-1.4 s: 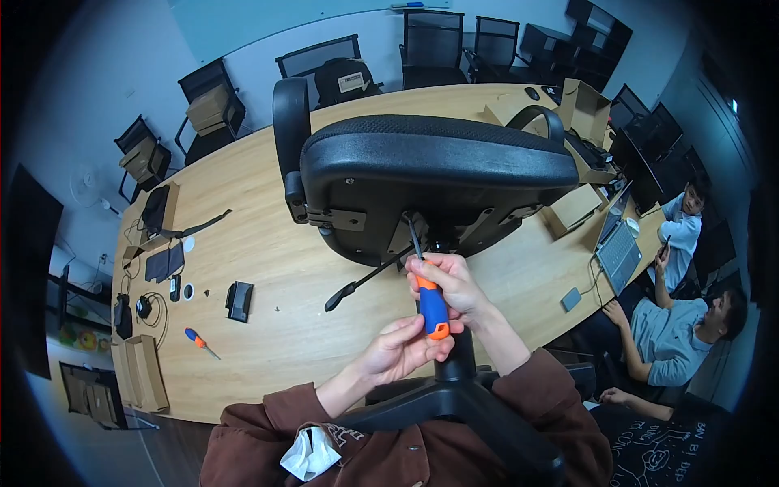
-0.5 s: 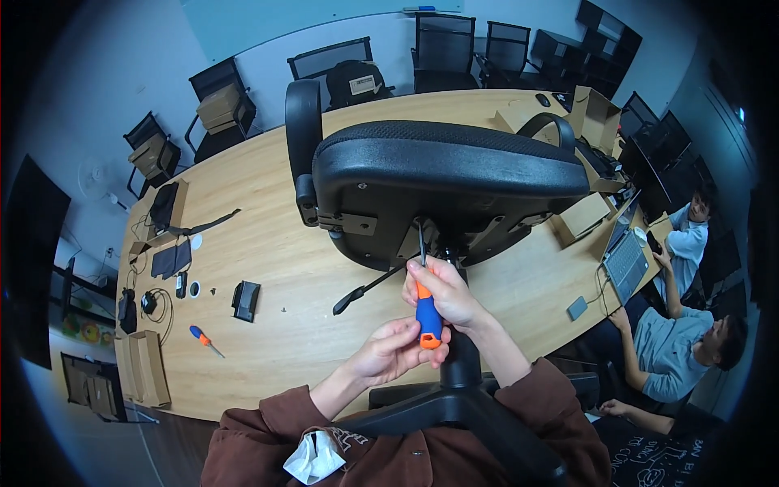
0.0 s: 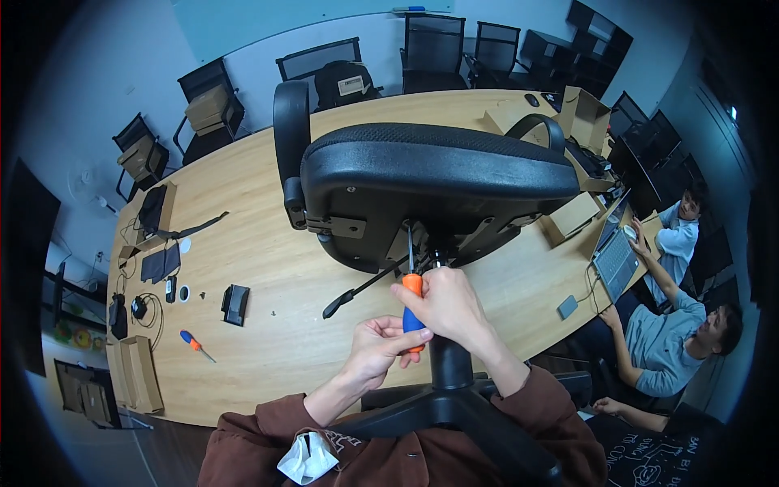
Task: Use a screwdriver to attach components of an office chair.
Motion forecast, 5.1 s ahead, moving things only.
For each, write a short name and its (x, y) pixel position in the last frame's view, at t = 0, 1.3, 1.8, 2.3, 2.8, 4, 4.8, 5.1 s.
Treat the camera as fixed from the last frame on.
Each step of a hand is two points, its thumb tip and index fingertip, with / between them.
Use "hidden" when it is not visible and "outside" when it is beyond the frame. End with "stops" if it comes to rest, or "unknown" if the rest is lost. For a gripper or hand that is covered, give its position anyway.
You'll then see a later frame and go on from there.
blue and orange screwdriver: (413, 296) (416, 300) (415, 302) (412, 302) (418, 297) (420, 300) (425, 296) (428, 291)
left hand: (420, 328)/(417, 331) (402, 311)/(439, 311) (409, 318)/(436, 320) (422, 323)/(427, 335) (397, 315)/(446, 323) (412, 315)/(441, 328) (439, 333)/(437, 340) (420, 349)/(429, 358)
right hand: (396, 288)/(427, 302) (414, 271)/(400, 284) (402, 280)/(406, 294) (404, 277)/(409, 296) (395, 275)/(403, 291) (396, 271)/(409, 299) (411, 280)/(422, 300) (410, 271)/(417, 296)

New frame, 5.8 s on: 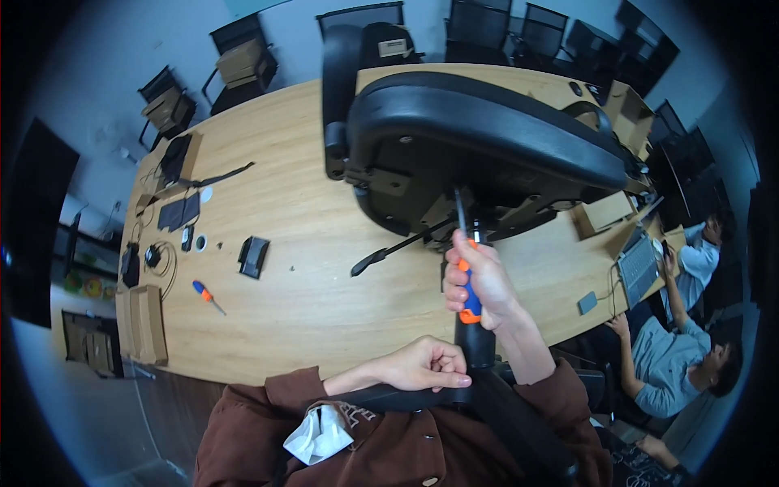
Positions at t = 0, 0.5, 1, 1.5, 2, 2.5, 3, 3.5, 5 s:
blue and orange screwdriver: (466, 268) (469, 268) (576, 313) (697, 344) (655, 383) (583, 453) (561, 460) (621, 379) (542, 321)
small black screw: (220, 245) (220, 245) (220, 245) (220, 245) (220, 245) (225, 245) (233, 252) (259, 274) (524, 327)
left hand: (465, 382)/(458, 383) (466, 365)/(462, 366) (387, 331)/(391, 344) (283, 344)/(296, 352) (220, 290)/(222, 291) (230, 245)/(222, 238) (228, 245)/(229, 247) (250, 265)/(266, 275) (516, 327)/(512, 342)
right hand: (460, 230)/(459, 261) (467, 234)/(461, 261) (588, 279)/(570, 298) (709, 340)/(702, 312) (667, 373)/(660, 359) (609, 441)/(602, 432) (587, 450)/(580, 442) (614, 375)/(608, 375) (515, 335)/(516, 329)

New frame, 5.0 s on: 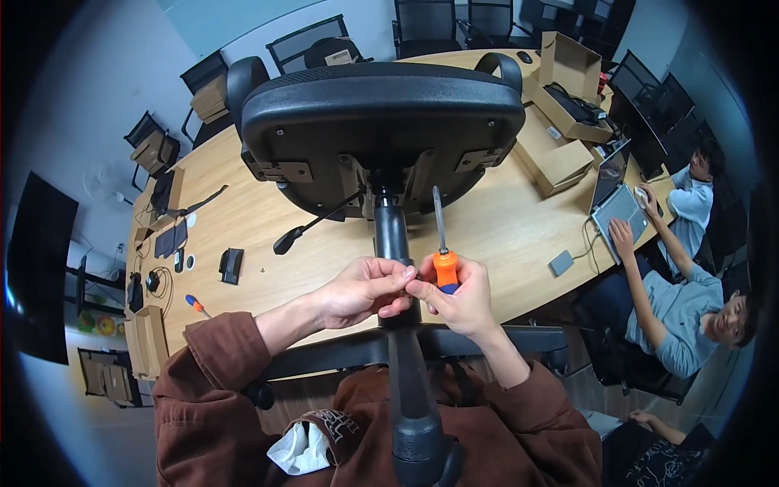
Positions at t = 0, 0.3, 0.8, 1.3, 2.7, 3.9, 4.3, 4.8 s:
blue and orange screwdriver: (446, 265) (449, 266) (457, 277) (488, 287) (482, 278) (470, 248) (464, 236) (505, 255)
small black screw: (411, 269) (419, 272) (416, 247) (416, 236) (417, 227) (431, 189) (416, 176) (351, 226)
left hand: (408, 272)/(412, 290) (409, 267)/(416, 283) (409, 247)/(415, 258) (411, 227)/(417, 235) (415, 216)/(415, 231) (425, 180)/(430, 190) (407, 159)/(412, 171) (346, 218)/(350, 225)
right hand: (412, 282)/(419, 278) (411, 284)/(422, 270) (445, 287)/(453, 275) (478, 294)/(489, 276) (467, 284)/(490, 267) (454, 245)/(464, 255) (446, 229)/(458, 252) (493, 237)/(490, 257)

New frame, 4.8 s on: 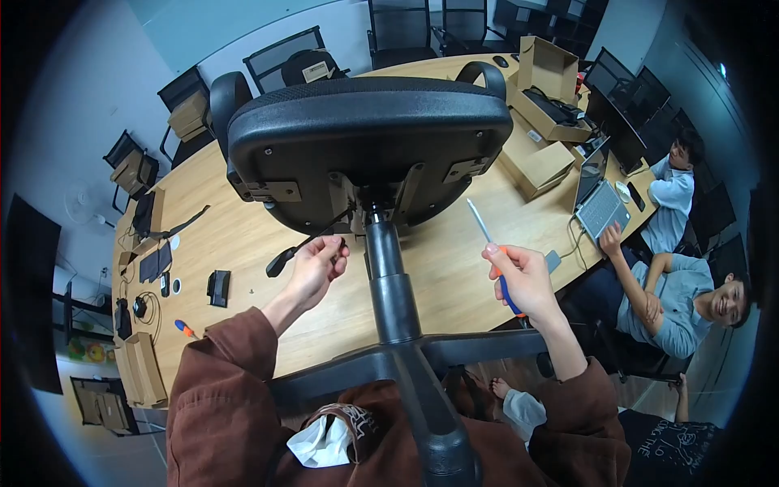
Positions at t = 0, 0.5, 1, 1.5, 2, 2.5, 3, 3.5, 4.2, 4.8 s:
blue and orange screwdriver: (500, 263) (479, 270) (503, 288) (449, 424) (389, 378) (349, 350) (350, 279) (347, 273) stops
small black screw: (342, 243) (343, 241) (342, 232) (346, 248) (312, 296) (336, 264) (353, 227) stops
left hand: (336, 235)/(341, 243) (339, 235)/(339, 242) (338, 225)/(341, 236) (342, 244)/(346, 252) (307, 292)/(312, 299) (328, 262)/(334, 267) (344, 222)/(352, 227) stops
right hand: (488, 246)/(485, 266) (466, 255)/(465, 272) (501, 303)/(493, 294) (446, 420)/(441, 426) (378, 379)/(385, 389) (341, 359)/(344, 350) (343, 286)/(357, 274) (342, 281)/(356, 268) (343, 280)/(358, 265) (346, 280)/(361, 263)

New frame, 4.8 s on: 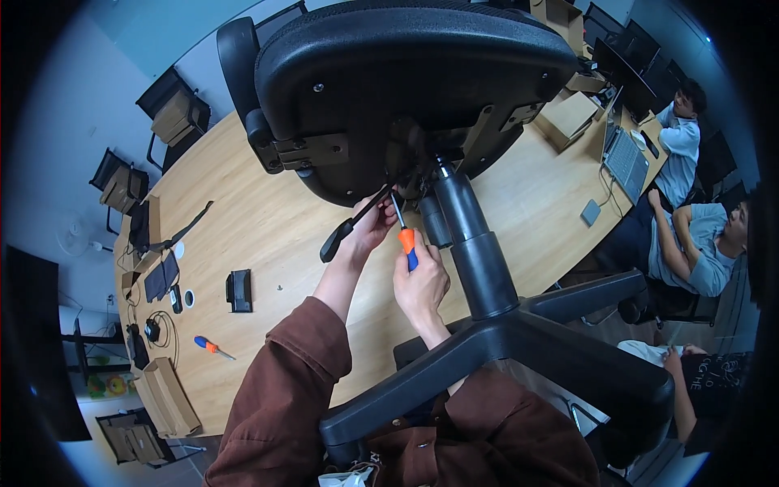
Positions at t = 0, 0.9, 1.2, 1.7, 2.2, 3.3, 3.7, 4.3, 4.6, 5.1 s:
left hand: (387, 184)/(394, 188) (383, 187)/(395, 190) (385, 183)/(396, 186) (382, 183)/(393, 187) (381, 182)/(393, 186) (382, 183)/(393, 187) (381, 201)/(390, 210) (403, 268)/(416, 270) (418, 249)/(424, 266) (401, 241)/(419, 253)
right hand: (404, 254)/(418, 231) (401, 250)/(414, 231) (400, 244)/(411, 231) (400, 245)/(413, 233) (402, 244)/(412, 233) (406, 244)/(418, 227) (400, 238)/(408, 231) (408, 231)/(409, 236) (418, 263)/(433, 253) (429, 261)/(418, 266)

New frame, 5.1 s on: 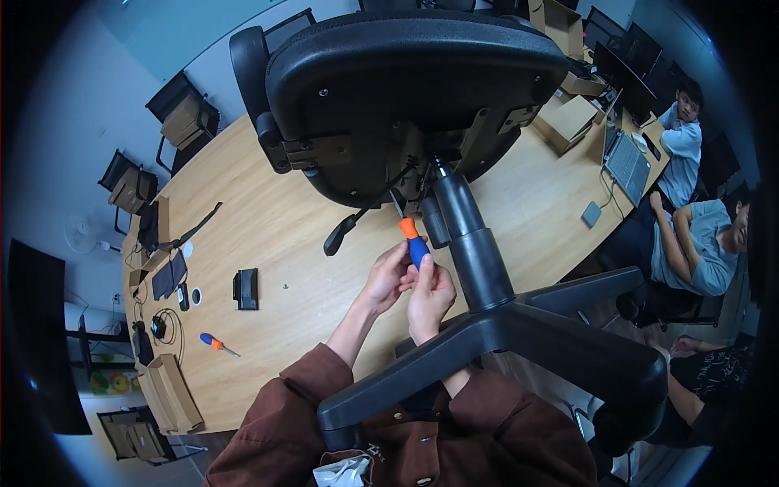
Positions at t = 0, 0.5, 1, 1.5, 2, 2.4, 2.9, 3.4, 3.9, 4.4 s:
right hand: (429, 258)/(418, 264) (419, 262)/(427, 259) (419, 257)/(417, 265) (416, 257)/(406, 271) (433, 253)/(410, 275) (402, 270)/(420, 261) (419, 259)/(411, 267) (429, 254)/(403, 273) (421, 261)/(413, 269) (416, 262)/(427, 255)

